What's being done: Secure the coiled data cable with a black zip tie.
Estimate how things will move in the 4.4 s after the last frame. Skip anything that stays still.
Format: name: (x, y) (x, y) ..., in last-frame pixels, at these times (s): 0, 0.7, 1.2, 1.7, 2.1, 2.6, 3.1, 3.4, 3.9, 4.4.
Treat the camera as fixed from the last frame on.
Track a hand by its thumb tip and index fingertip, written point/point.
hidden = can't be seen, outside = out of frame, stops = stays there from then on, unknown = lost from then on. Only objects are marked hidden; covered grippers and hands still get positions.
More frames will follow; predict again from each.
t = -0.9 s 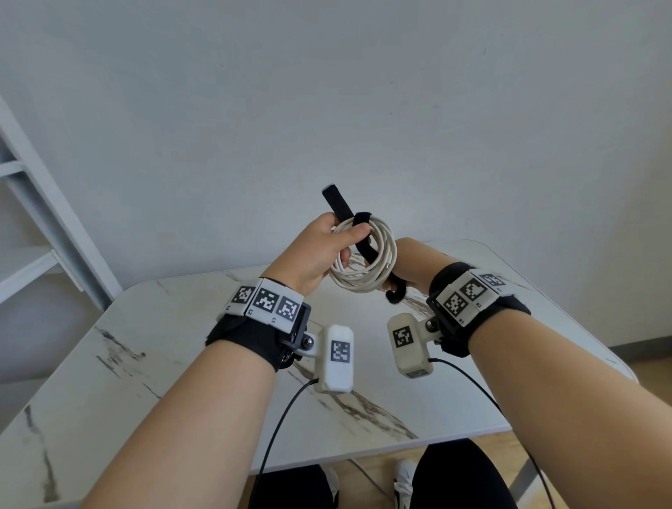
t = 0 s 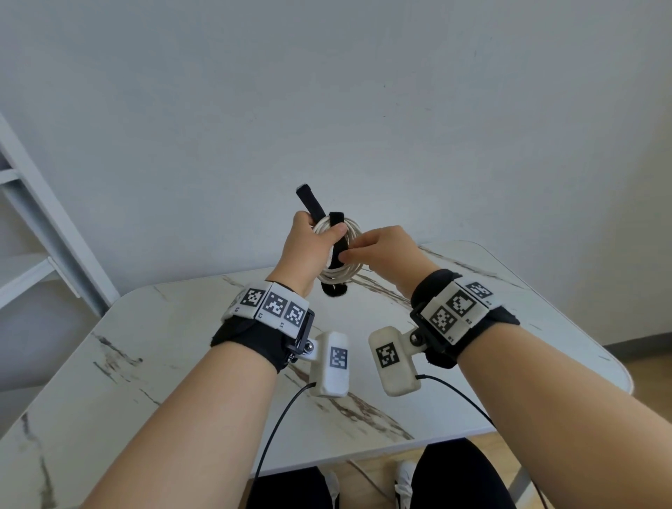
coiled white data cable: (337, 250) (333, 252) (339, 254) (340, 250) (342, 243) (339, 241) (327, 245) (325, 246) (323, 254) (342, 270)
black hook-and-loop cable tie: (337, 229) (340, 226) (346, 225) (344, 221) (344, 213) (340, 211) (328, 217) (327, 219) (330, 229) (359, 243)
left hand: (341, 220)/(325, 220) (332, 222)/(320, 219) (341, 227)/(332, 225) (337, 222)/(330, 222) (337, 214)/(331, 216) (332, 210)/(327, 214) (323, 212)/(311, 213) (322, 215)/(309, 215) (315, 222)/(309, 222) (351, 243)/(353, 233)
right hand: (345, 257)/(349, 261) (373, 211)/(363, 211) (383, 214)/(384, 217) (356, 239)/(349, 238) (367, 225)/(350, 237) (360, 230)/(345, 231) (335, 233)/(346, 238) (341, 241)/(351, 245) (374, 217)/(375, 213) (373, 213)/(365, 209)

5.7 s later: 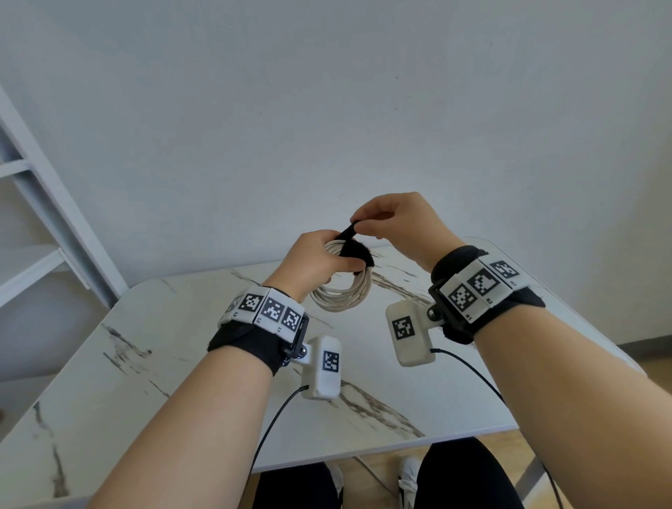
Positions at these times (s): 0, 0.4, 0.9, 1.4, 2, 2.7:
coiled white data cable: (341, 277) (331, 266) (325, 269) (333, 258) (348, 262) (339, 258)
black hook-and-loop cable tie: (356, 249) (341, 239) (334, 242) (339, 230) (338, 234) (319, 253)
left hand: (362, 262)/(358, 245) (348, 253)/(343, 241) (328, 227)/(325, 241) (333, 217)/(338, 222) (329, 244)/(333, 246) (321, 266)/(318, 268)
right hand: (362, 225)/(355, 221) (360, 236)/(354, 233) (353, 240)/(342, 238) (345, 229)/(343, 245) (347, 224)/(352, 243) (350, 257)/(353, 254)

